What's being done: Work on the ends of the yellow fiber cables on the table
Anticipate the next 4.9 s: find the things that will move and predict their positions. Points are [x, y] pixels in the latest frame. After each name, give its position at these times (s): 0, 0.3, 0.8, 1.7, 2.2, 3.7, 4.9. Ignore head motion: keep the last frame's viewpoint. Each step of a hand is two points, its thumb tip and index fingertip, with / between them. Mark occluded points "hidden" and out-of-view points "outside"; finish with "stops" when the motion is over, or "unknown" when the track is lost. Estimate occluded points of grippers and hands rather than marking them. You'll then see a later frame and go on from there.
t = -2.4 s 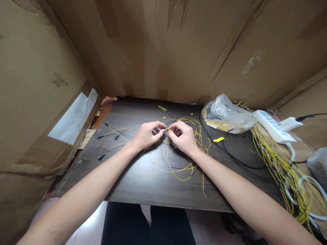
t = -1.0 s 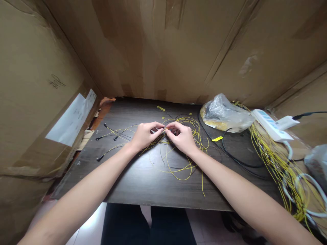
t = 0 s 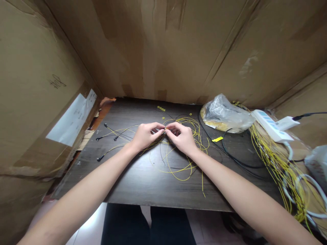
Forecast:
right hand: [167, 130]/[165, 129] [166, 130]/[165, 129] [166, 130]/[164, 130] [167, 128]/[168, 134] stops

